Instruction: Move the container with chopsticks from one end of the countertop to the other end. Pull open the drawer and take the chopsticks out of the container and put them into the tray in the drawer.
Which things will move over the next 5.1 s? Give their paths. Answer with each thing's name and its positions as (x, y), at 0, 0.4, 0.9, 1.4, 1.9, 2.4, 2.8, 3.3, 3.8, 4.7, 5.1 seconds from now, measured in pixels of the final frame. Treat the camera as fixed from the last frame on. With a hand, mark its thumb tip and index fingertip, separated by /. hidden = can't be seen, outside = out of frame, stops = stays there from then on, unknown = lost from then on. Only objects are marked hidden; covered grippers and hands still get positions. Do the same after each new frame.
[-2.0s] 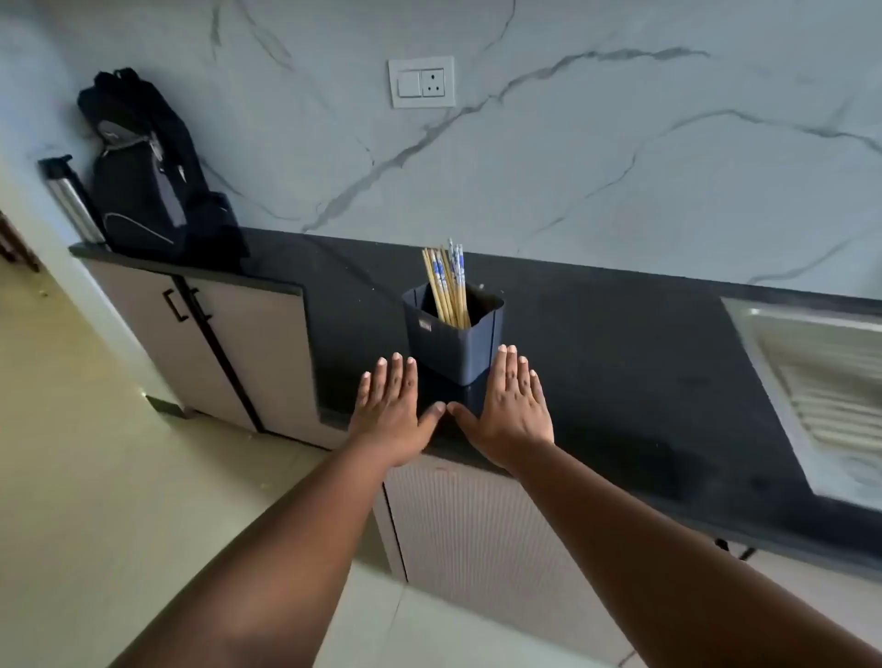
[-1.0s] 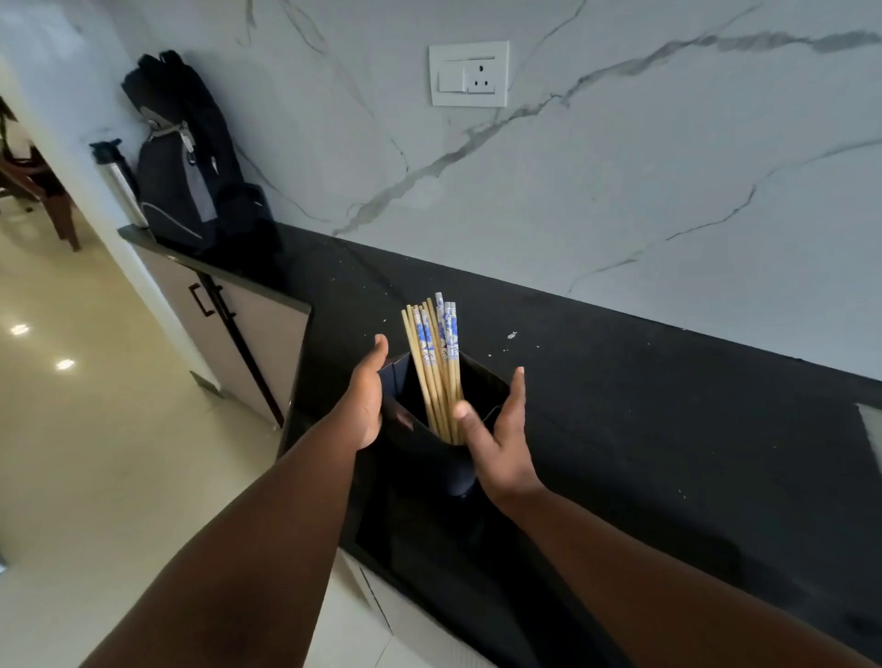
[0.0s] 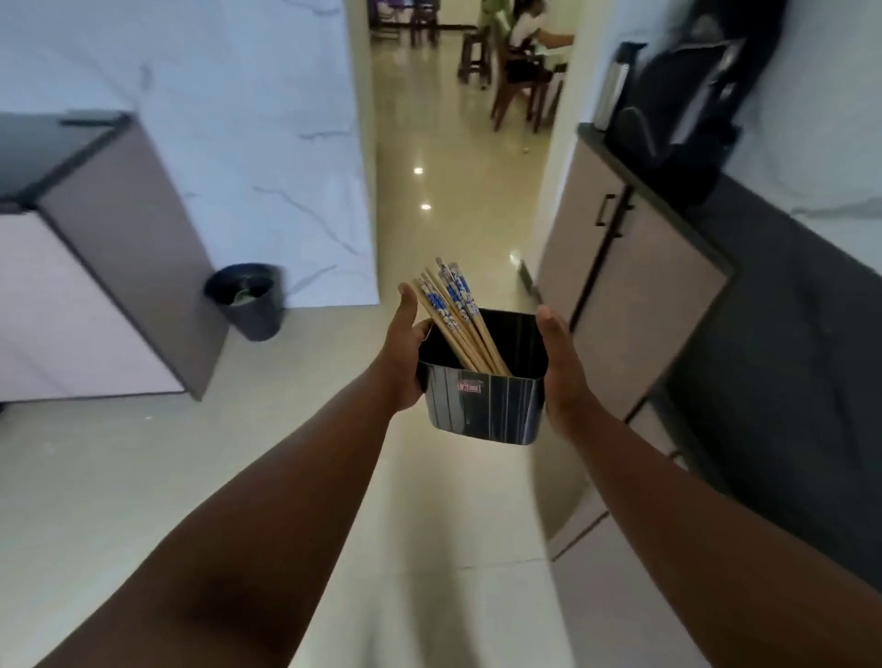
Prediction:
dark ribbed plastic container: (482, 381) (162, 478) outside outside hidden hidden hidden hidden hidden hidden hidden
left hand: (410, 282)/(467, 320) (15, 427)/(128, 416) outside unknown
right hand: (531, 313)/(513, 329) (192, 390)/(205, 397) outside outside unknown

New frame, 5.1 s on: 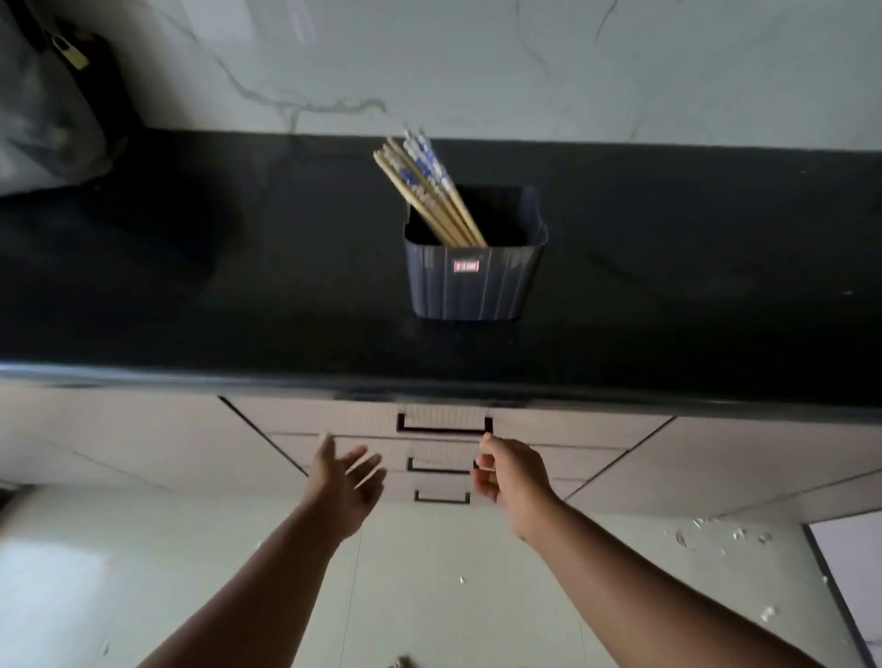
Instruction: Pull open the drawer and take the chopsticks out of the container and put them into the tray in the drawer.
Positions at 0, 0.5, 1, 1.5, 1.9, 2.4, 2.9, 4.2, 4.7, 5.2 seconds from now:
beige drawer with black handle: (444, 423) (445, 430) (446, 451) (438, 569) (449, 438) stops
pair of blue-patterned wooden chopsticks: hidden hidden hidden hidden hidden hidden hidden (454, 190) (493, 82) (467, 88)
left hand: (338, 436)/(376, 450) (408, 424)/(414, 431) (405, 452)/(411, 459) (389, 576)/(381, 566) (410, 638)/(364, 519) (407, 624)/(359, 505) (369, 469)/(327, 372) (453, 208)/(397, 136) (473, 181)/(438, 105) (436, 187)/(437, 188)
right hand: (484, 440)/(479, 455) (472, 425)/(470, 435) (472, 455)/(468, 464) (477, 587)/(500, 587) (470, 612)/(509, 537) (463, 615)/(498, 523) (465, 448)/(502, 355) (461, 207)/(467, 216) (483, 78)/(486, 88) (483, 65)/(483, 72)

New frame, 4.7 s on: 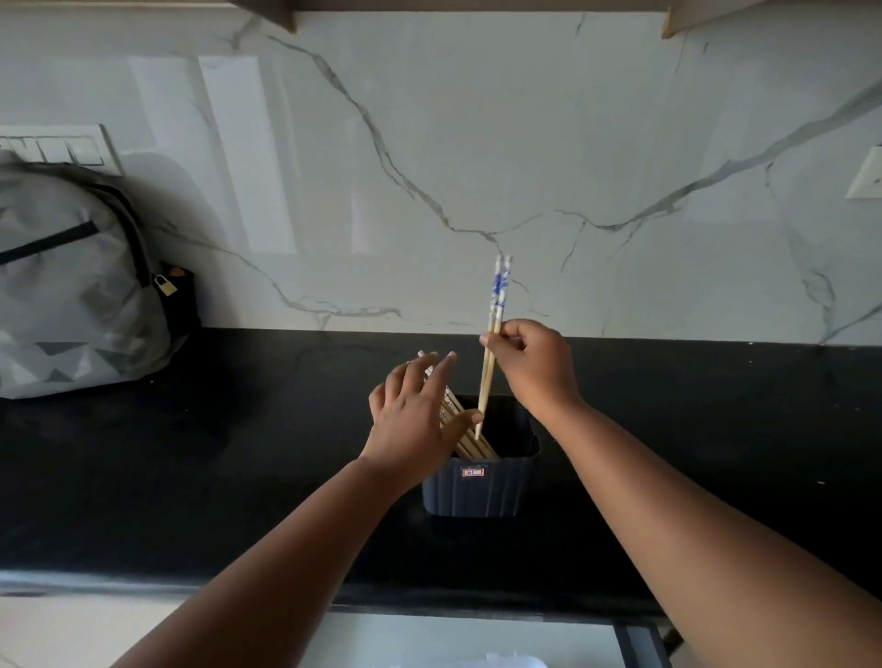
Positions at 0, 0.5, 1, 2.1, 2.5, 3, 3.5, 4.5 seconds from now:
pair of blue-patterned wooden chopsticks: (491, 344) (468, 364) (477, 421) outside outside outside stops
left hand: (478, 406)/(449, 347) (450, 414)/(450, 415) (419, 444)/(426, 446) outside/(383, 659) (369, 662)/(375, 661) (372, 665)/(377, 656) (396, 650)/(400, 636) (435, 426)/(439, 418)
right hand: (483, 332)/(485, 338) (483, 337)/(483, 340) (461, 420)/(451, 422) outside outside outside outside (454, 409)/(460, 415)

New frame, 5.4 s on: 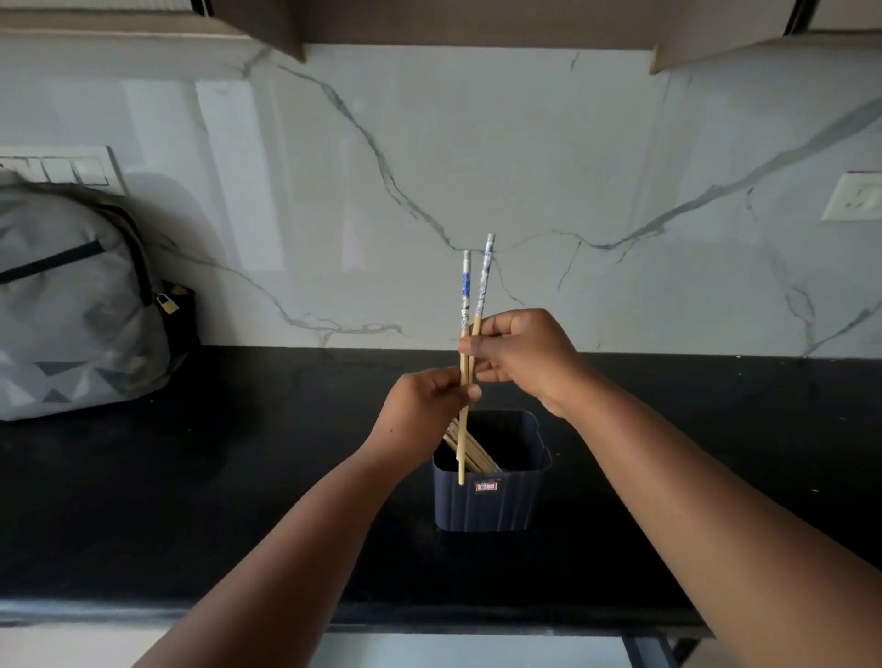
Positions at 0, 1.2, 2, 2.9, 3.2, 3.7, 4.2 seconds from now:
pair of blue-patterned wooden chopsticks: (469, 358) (455, 402) (493, 412) (477, 501) (449, 610) outside outside
left hand: (471, 388)/(480, 381) (461, 416)/(471, 421) (449, 372)/(382, 298) (472, 437)/(475, 438) (424, 543)/(429, 544) outside outside
right hand: (460, 343)/(462, 341) (476, 358)/(471, 295) (488, 426)/(488, 420) (468, 510)/(467, 497) (453, 623)/(455, 613) outside outside

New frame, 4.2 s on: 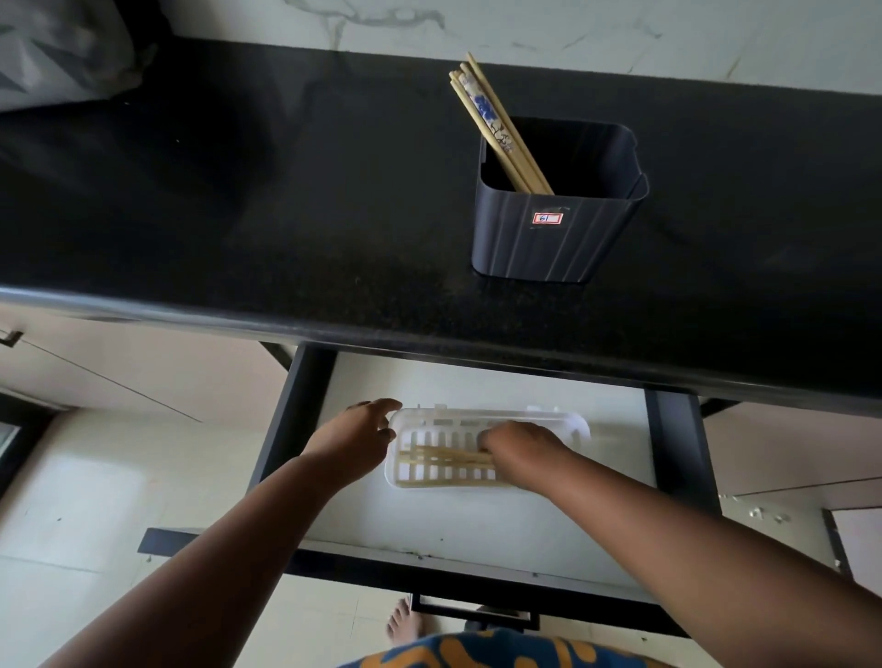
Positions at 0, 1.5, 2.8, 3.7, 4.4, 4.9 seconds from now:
pair of blue-patterned wooden chopsticks: (480, 457) (478, 475) stops
pair of blue-patterned wooden chopsticks: hidden hidden (532, 117) (562, 28) (554, 45) (545, 98)
left hand: (390, 426)/(400, 398) (489, 218)/(483, 203) (501, 152)/(444, 47) outside (541, 69)/outside (538, 113)/(577, 48)
right hand: (517, 455)/(494, 455) (499, 330)/(484, 320) (534, 144)/(543, 157) outside (537, 19)/(539, 20) (530, 78)/(537, 78)

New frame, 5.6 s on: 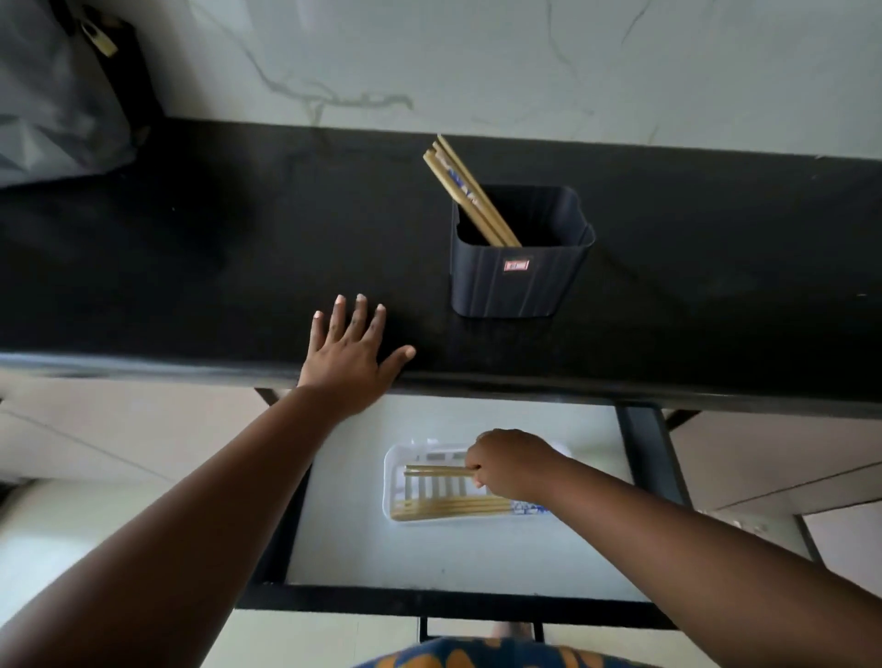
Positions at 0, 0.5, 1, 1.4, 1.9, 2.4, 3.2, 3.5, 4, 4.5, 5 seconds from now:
pair of blue-patterned wooden chopsticks: (480, 471) (465, 491) (467, 492) (476, 490) (476, 490) (476, 490) hidden hidden hidden hidden hidden
pair of blue-patterned wooden chopsticks: hidden hidden hidden hidden hidden (477, 200) (504, 166) (535, 54) (509, 95) (493, 103) (498, 125)
left hand: (407, 347)/(379, 303) (409, 349)/(391, 299) (409, 349)/(392, 300) (408, 349)/(392, 300) (415, 345)/(390, 297) (421, 340)/(392, 291) (423, 339)/(391, 292) (438, 169)/(440, 110) (475, 163)/(508, 145) (482, 96)/(498, 78) (484, 114)/(516, 71)
right hand: (488, 472)/(490, 481) (482, 485)/(478, 491) (488, 484)/(464, 485) (477, 471)/(460, 465) (508, 239)/(500, 232) (479, 212)/(478, 197) (504, 167)/(514, 189) (532, 35)/(526, 44) (507, 52)/(498, 67) (506, 71)/(493, 58) (500, 93)/(493, 91)

